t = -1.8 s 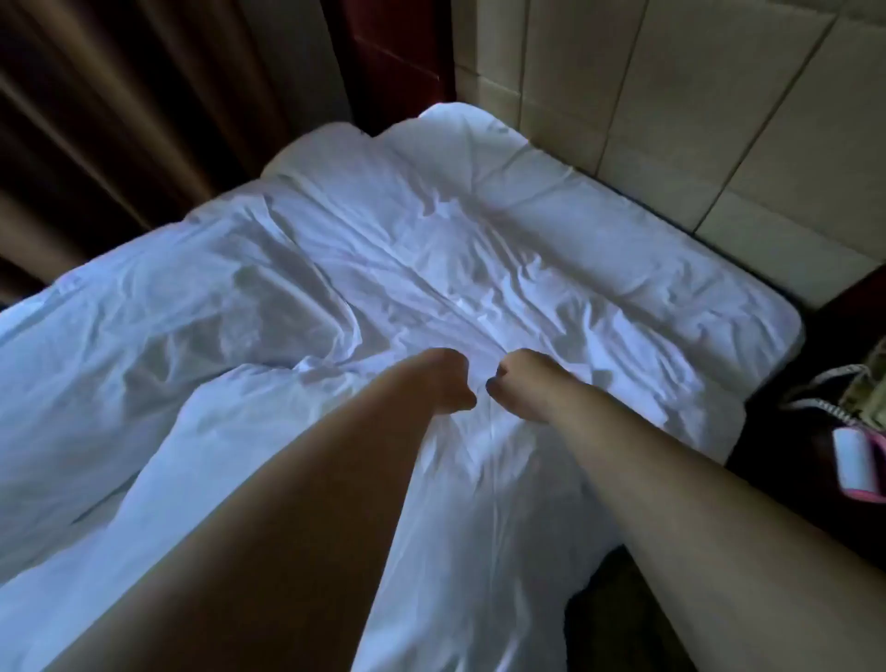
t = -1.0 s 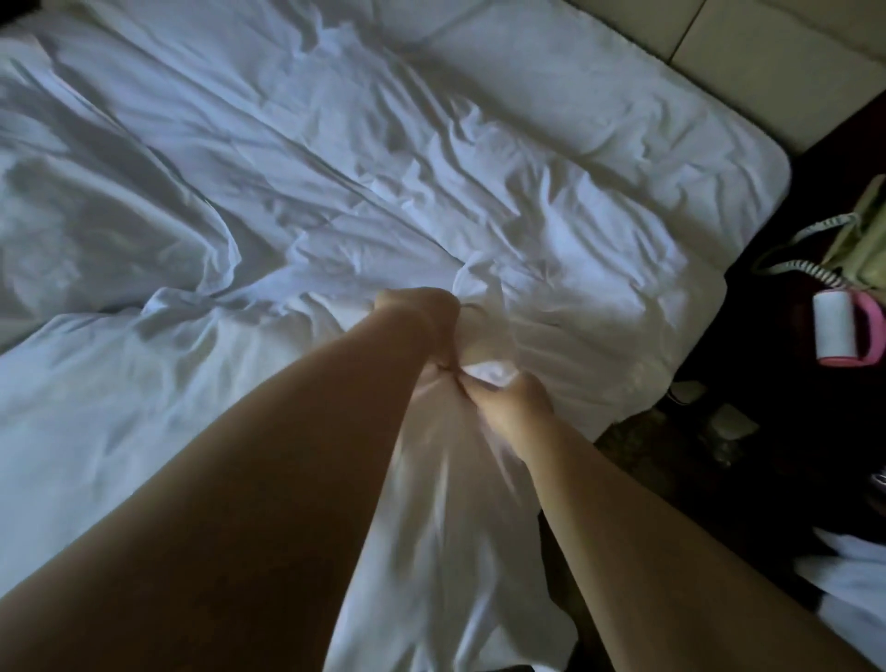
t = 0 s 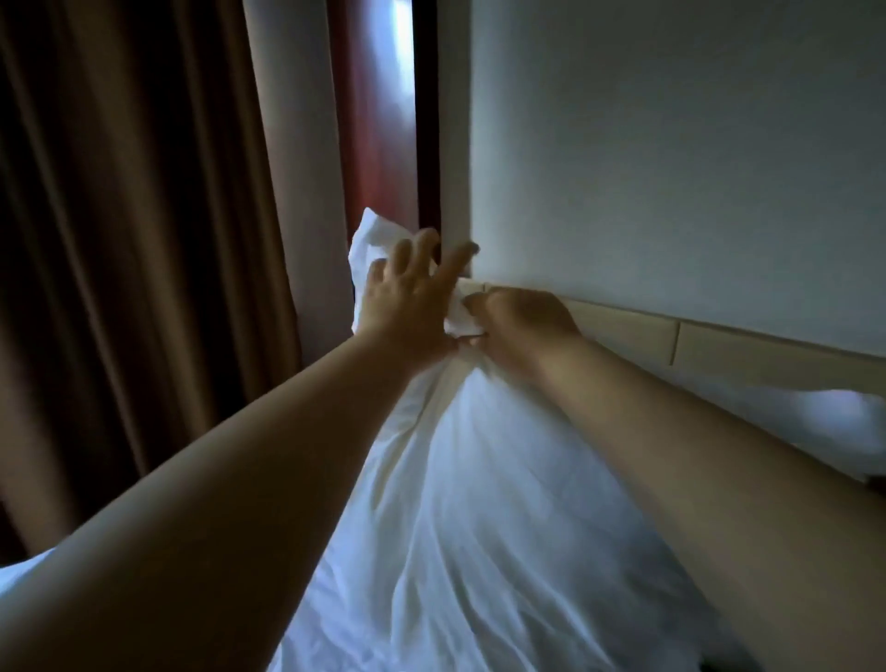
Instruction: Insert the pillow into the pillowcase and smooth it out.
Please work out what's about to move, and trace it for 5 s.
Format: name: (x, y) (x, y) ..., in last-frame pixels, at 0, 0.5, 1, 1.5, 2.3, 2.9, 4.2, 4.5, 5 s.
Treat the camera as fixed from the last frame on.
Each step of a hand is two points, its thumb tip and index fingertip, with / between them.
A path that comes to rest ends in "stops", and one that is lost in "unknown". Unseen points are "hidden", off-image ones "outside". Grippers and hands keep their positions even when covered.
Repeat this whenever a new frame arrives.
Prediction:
white pillow: (485, 540) (626, 529) (568, 459) (500, 405) (461, 333) (460, 368) (451, 370) (451, 379) (454, 386)
left hand: (473, 339)/(468, 251) (527, 404)/(519, 397) (484, 384)/(477, 365) (469, 381)/(475, 375) (449, 301)/(449, 282) (454, 338)/(456, 332) (441, 329)/(448, 321) (454, 353)/(457, 343) (469, 372)/(473, 362)
right hand: (449, 331)/(457, 315) (536, 422)/(542, 383) (555, 401)/(571, 368) (506, 371)/(510, 374) (460, 304)/(471, 304) (475, 368)/(489, 353) (473, 334)/(472, 337) (480, 353)/(480, 348) (497, 380)/(497, 374)

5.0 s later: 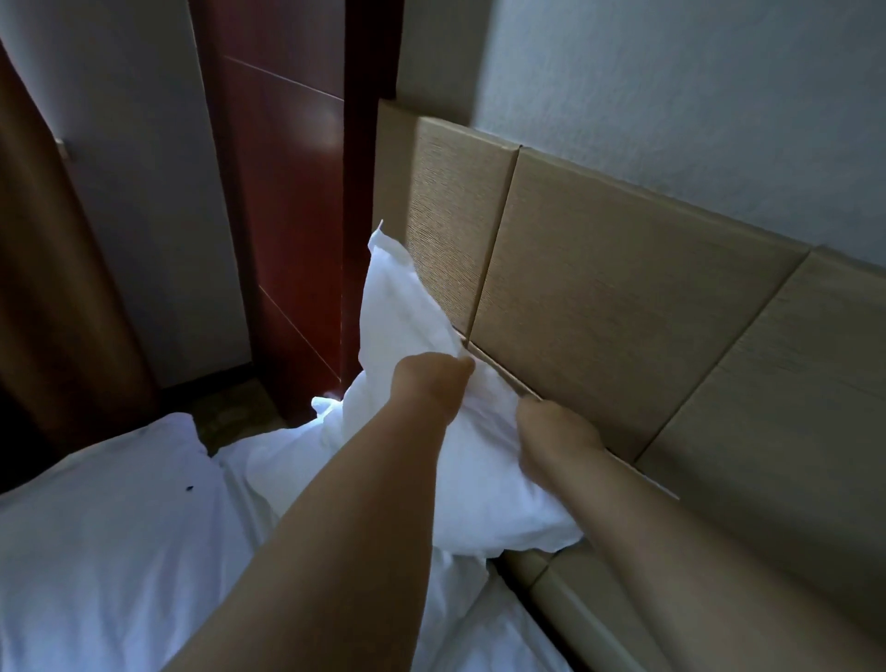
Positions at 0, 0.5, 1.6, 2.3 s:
white pillow: (422, 464) (436, 445) (395, 417) (406, 424)
left hand: (453, 387)/(464, 357) (450, 351)/(447, 293) outside/(769, 629) unknown
right hand: (532, 435)/(525, 407) (514, 384)/(503, 357) outside unknown

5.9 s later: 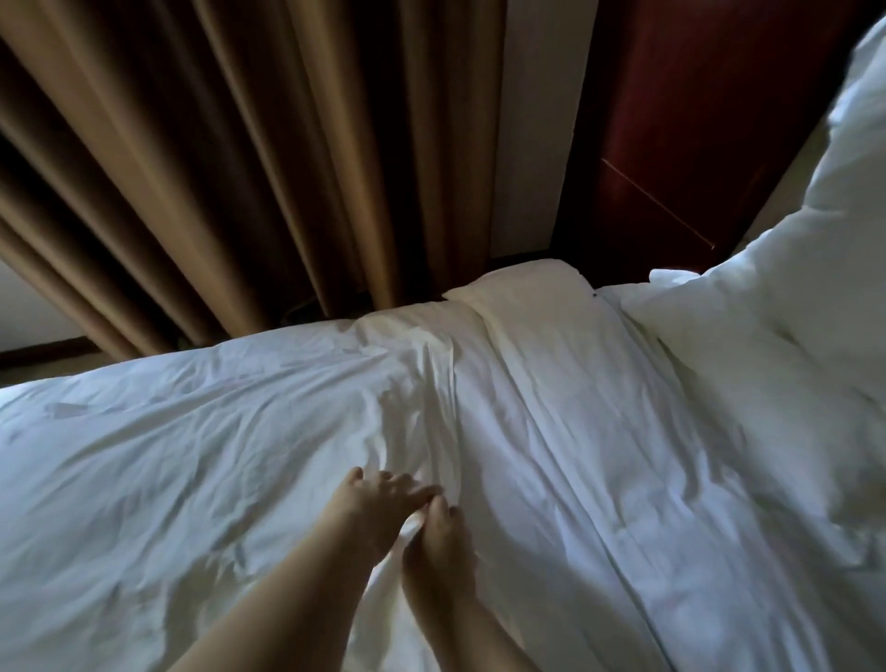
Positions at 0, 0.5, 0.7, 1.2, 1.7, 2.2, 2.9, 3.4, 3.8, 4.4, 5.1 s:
white pillow: (208, 513) (72, 527) outside hidden hidden hidden hidden hidden hidden hidden hidden
left hand: (395, 513)/(443, 472) (343, 374)/(361, 370) (319, 276)/(357, 268) unknown

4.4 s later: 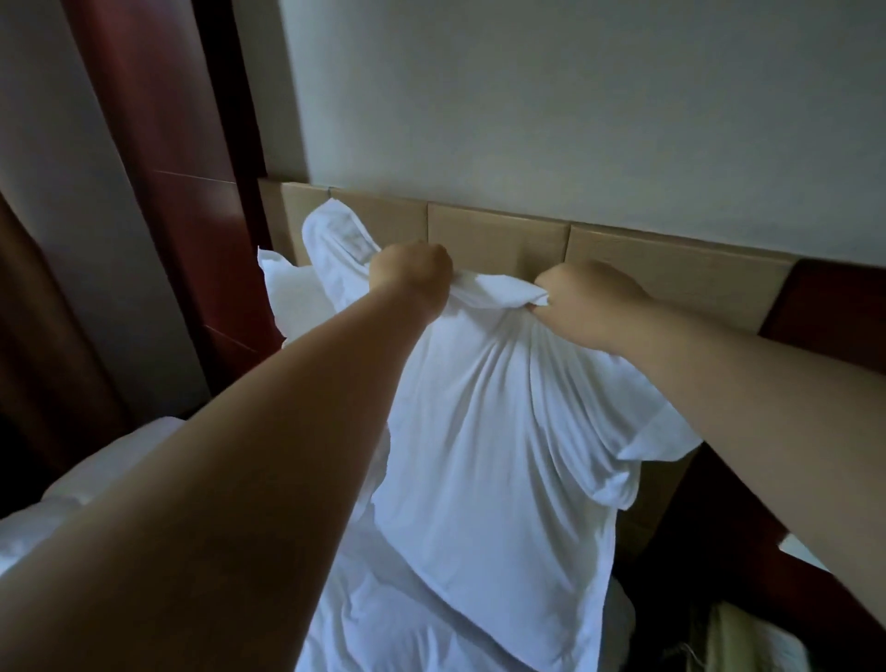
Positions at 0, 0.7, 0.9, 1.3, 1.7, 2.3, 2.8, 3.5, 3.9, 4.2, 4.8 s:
white pillow: (485, 464) (515, 464) (527, 432) (532, 425) (537, 420) (546, 456) (581, 451) (533, 445) (530, 447) (545, 448) (446, 491)
left hand: (428, 274)/(429, 269) (469, 345)/(470, 341) (494, 335)/(495, 338) (512, 350)/(524, 333) (527, 320)/(535, 309) (543, 375)/(558, 367) (585, 364)/(586, 363) (595, 373)/(598, 359) (603, 353)/(603, 352) (622, 347)/(623, 343) (523, 397)/(525, 385)
right hand: (530, 298)/(557, 316) (539, 373)/(546, 375) (568, 363)/(566, 367) (572, 363)/(578, 368) (586, 329)/(591, 336) (595, 377)/(591, 387) (693, 371)/(692, 378) (624, 376)/(611, 375) (623, 375)/(619, 380) (666, 347)/(675, 352) (555, 381)/(552, 381)

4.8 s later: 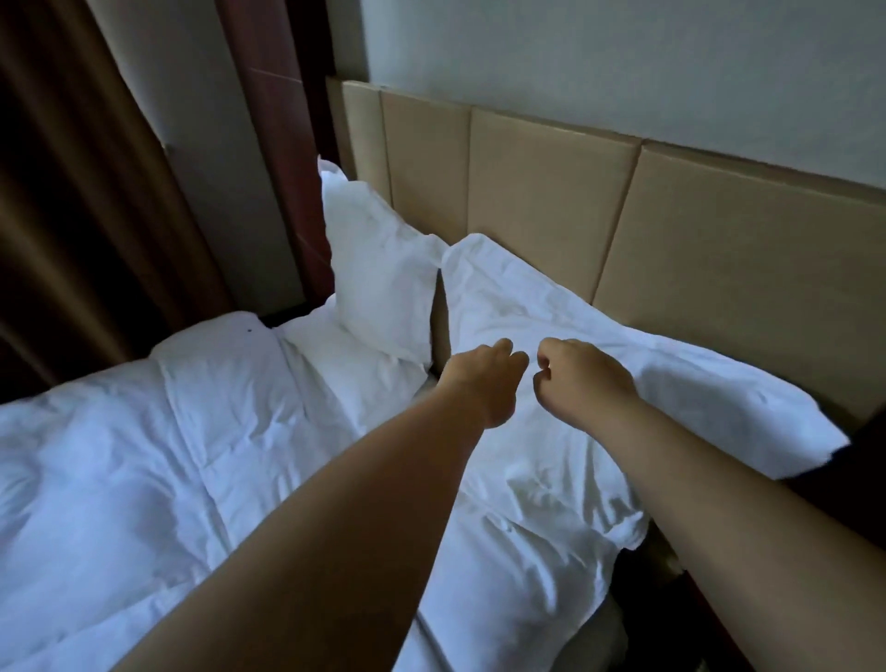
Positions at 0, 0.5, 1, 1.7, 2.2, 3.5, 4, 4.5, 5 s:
white pillow: (374, 305) (374, 305) (374, 305) (373, 352) (384, 337) (377, 297) (382, 298) (397, 315) (397, 315)
left hand: (501, 377)/(515, 362) (344, 438)/(349, 437) (361, 437)/(360, 431) (336, 440)/(335, 455) (379, 420)/(380, 418) (414, 258)/(417, 265) (424, 278)/(432, 274) (382, 349)/(388, 346) (354, 431)/(359, 429)
right hand: (547, 367)/(547, 366) (423, 420)/(425, 415) (393, 424)/(383, 418) (359, 427)/(360, 435) (394, 436)/(398, 433) (428, 245)/(435, 248) (448, 255)/(438, 244) (377, 311)/(371, 308) (385, 416)/(381, 416)

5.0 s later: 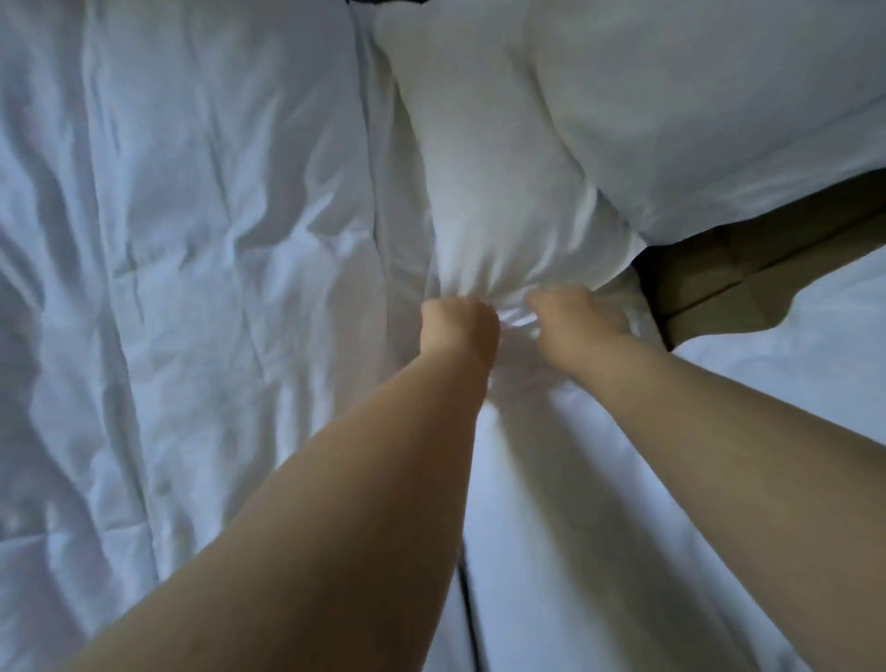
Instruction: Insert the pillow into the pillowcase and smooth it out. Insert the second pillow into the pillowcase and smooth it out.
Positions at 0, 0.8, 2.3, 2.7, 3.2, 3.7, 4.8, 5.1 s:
white pillow: (588, 125) (581, 164) (667, 54) (667, 54) (667, 54) hidden hidden hidden
left hand: (469, 320)/(472, 313) (472, 342)/(476, 339) unknown
right hand: (545, 321)/(532, 311) (531, 343)/(522, 343) unknown

